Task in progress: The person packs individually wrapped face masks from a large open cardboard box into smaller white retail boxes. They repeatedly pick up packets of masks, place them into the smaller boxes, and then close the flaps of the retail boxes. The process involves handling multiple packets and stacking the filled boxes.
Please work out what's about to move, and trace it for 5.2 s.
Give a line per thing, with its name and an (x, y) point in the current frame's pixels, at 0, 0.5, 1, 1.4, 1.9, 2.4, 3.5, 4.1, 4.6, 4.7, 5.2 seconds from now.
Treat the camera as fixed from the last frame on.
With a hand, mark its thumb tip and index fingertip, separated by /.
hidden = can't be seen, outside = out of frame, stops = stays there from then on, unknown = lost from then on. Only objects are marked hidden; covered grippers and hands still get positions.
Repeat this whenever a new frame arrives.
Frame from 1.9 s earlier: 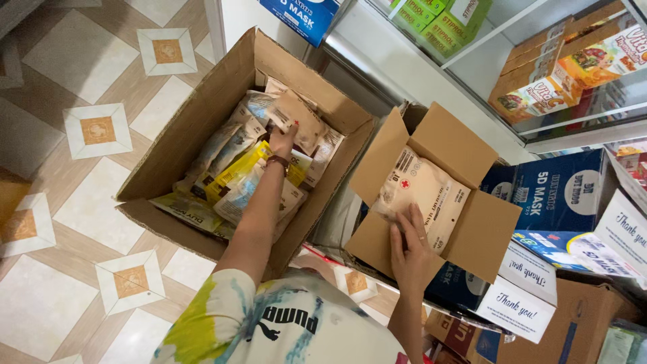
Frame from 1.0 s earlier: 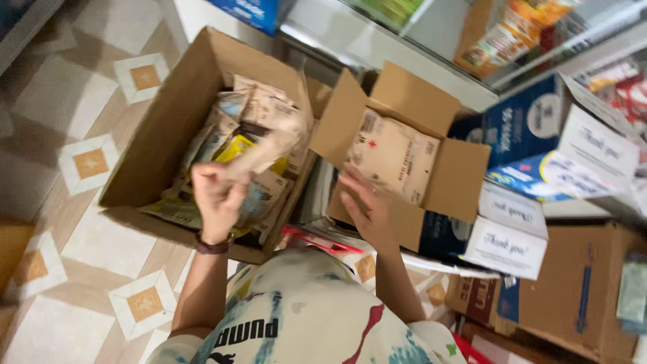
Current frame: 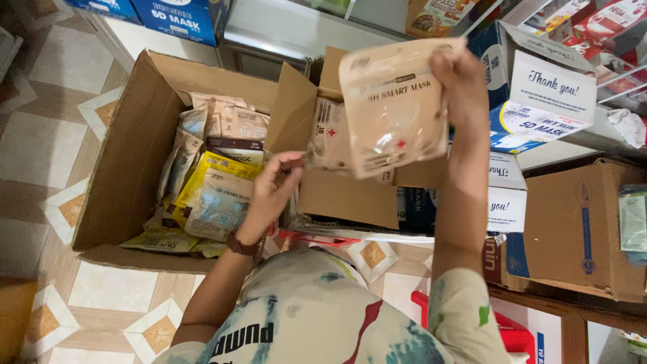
beige mask packet: (396, 104) (345, 129) (349, 136) (355, 135) (368, 134) (368, 134) hidden hidden hidden hidden hidden
blue and white 5D mask retail box: (354, 162) (354, 162) (354, 162) (354, 162) (354, 162) (360, 140) (347, 140) (341, 142) (338, 137) (340, 133) (488, 152)
left hand: (300, 173)/(301, 155) (286, 177)/(289, 165) (287, 172)/(290, 161) (294, 173)/(298, 163) (266, 159)/(267, 150) (320, 192)/(326, 160) (329, 143)/(319, 93) (316, 98)/(325, 93) (335, 139)/(329, 107) (341, 138)/(338, 105) (500, 188)/(527, 136)
right hand: (434, 57)/(430, 52) (323, 98)/(335, 99) (334, 108)/(340, 84) (330, 163)/(319, 134) (413, 144)/(417, 129) (454, 188)/(467, 158) (392, 178)/(411, 156) (385, 173)/(389, 158) (374, 179)/(393, 155) (380, 180)/(402, 155) (579, 238)/(620, 219)

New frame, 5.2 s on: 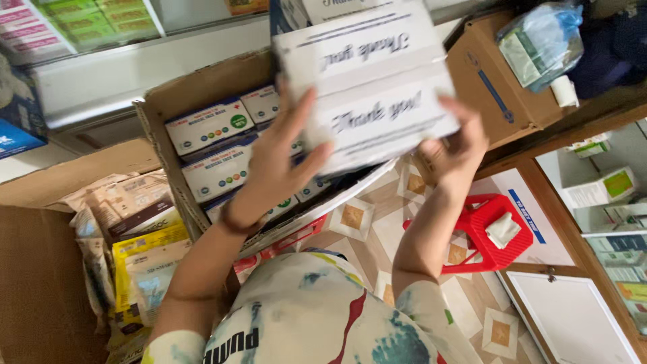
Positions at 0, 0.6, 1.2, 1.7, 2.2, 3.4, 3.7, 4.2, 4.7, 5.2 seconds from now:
blue and white 5D mask retail box: (364, 86) (378, 95) (395, 86) stops
blue and white 5D mask retail box: (18, 111) (18, 111) (18, 111) hidden hidden outside outside outside (166, 130) (204, 159)
left hand: (327, 144)/(308, 89) (380, 132)/(362, 82) (300, 340)/(333, 317) outside outside outside outside outside (117, 133)/(99, 101) (143, 149)/(131, 121)
right hand: (421, 143)/(446, 103) (445, 109)/(453, 80) (304, 192)/(299, 180) (165, 233)/(144, 234) (76, 273)/(45, 283) outside outside outside (173, 223)/(206, 169) (208, 238)/(217, 200)

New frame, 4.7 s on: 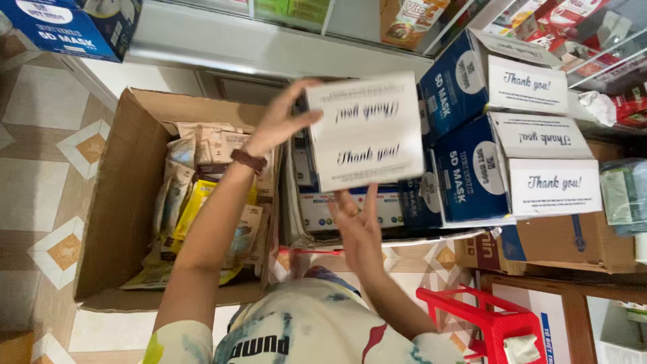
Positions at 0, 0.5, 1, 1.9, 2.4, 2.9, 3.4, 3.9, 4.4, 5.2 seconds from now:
blue and white 5D mask retail box: (364, 131) (352, 161) (350, 169) (347, 179) (341, 176) (338, 172) (334, 162) (338, 160) (344, 163) (337, 164)
left hand: (322, 115)/(320, 83) (315, 132)/(321, 105) (316, 192)/(299, 168) (313, 214)/(310, 199) (332, 193)/(330, 171) (332, 154)/(342, 136) (327, 100)/(322, 91) (357, 168)/(342, 164) (294, 161)/(288, 161) (332, 238)/(322, 205)
right hand: (342, 215)/(374, 178) (342, 236)/(350, 202) (390, 204)/(401, 185) (396, 215)/(395, 202) (383, 218)/(387, 194) (380, 215)/(386, 192) (382, 214)/(387, 191) (360, 215)/(359, 194) (382, 201)/(403, 173) (407, 205)/(396, 196)

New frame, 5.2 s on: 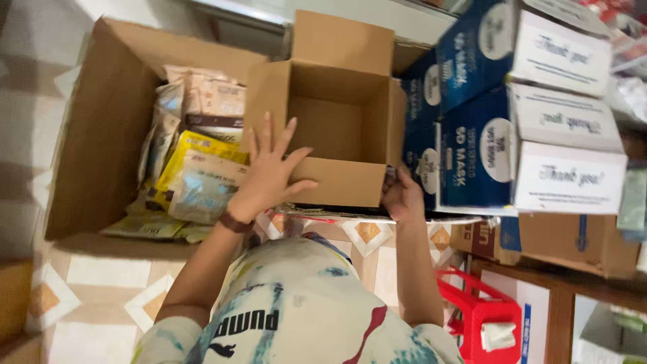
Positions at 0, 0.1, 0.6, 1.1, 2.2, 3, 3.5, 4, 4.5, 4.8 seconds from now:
blue and white 5D mask retail box: (334, 116) (337, 116) (350, 104) stops
mask packet with blue heart: (206, 189) (206, 189) (206, 189) (225, 177) (192, 109) (309, 100) (382, 73) (367, 105) (342, 114) (339, 119)
left hand: (315, 186)/(308, 151) (315, 188)/(309, 150) (181, 132)/(166, 118) (216, 177)/(185, 157) (188, 137)/(168, 120) (283, 150)/(291, 139) (286, 131)/(292, 93) (252, 103)/(266, 80) stops
right hand: (403, 168)/(393, 158) (404, 172)/(408, 158) (423, 161)/(423, 151) (295, 132)/(292, 120) (281, 159)/(277, 149) (382, 138)/(354, 121) (402, 105)/(411, 83) (393, 102)/(390, 90) (363, 110)/(361, 97) (365, 116)/(374, 88)

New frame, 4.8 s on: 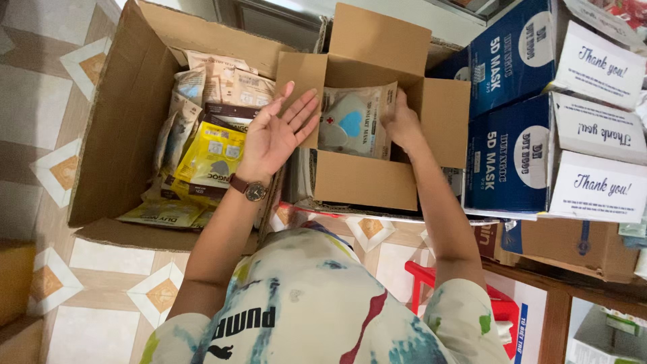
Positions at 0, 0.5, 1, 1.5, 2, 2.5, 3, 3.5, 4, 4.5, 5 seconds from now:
mask packet with blue heart: (180, 126) (180, 126) (180, 126) (180, 126) (178, 133) (148, 97) (174, 72) (338, 91) (384, 100) (376, 116) (358, 119)
left hand: (276, 102)/(291, 84) (271, 104)/(285, 87) (192, 119)/(198, 105) (222, 156)/(193, 149) (197, 153)/(179, 152) (161, 134)/(146, 122) (149, 128)/(126, 106) (279, 124)/(276, 98) (307, 105)/(314, 80) (298, 130)/(291, 98) (297, 131)/(289, 98)
right hand: (384, 119)/(394, 92) (328, 169)/(327, 129) (302, 155)/(297, 136) (303, 157)/(299, 135) (304, 157)/(300, 135) (303, 159)/(301, 135) (298, 163)/(307, 125) (393, 141)/(399, 105) (419, 108)/(416, 87) (405, 122)/(414, 101) (391, 128)/(397, 95)

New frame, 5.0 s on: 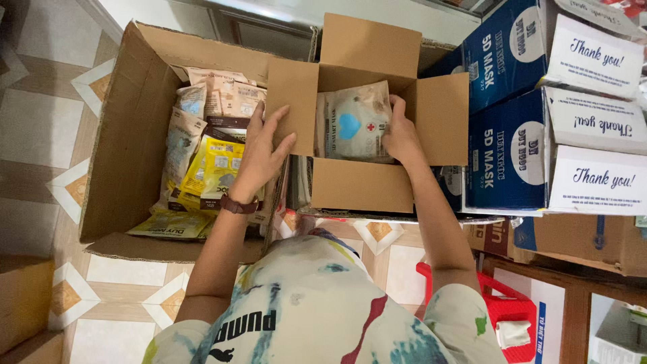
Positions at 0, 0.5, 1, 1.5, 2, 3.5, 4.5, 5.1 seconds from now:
mask packet with blue heart: (182, 145) (182, 145) (182, 145) (180, 150) (178, 124) (376, 113) (354, 121) (349, 126)
left hand: (293, 137)/(283, 106) (290, 135)/(281, 105) (244, 125)/(239, 110) (222, 165)/(201, 161) (185, 146)/(174, 138) (292, 115)/(281, 77) (327, 181)/(323, 154) (325, 181)/(323, 153)
right hand: (387, 130)/(392, 97) (341, 163)/(345, 138) (308, 174)/(305, 149) (307, 169)/(306, 149) (309, 170)/(307, 149) (409, 116)/(405, 114) (386, 126)/(391, 97) (371, 134)/(370, 109)

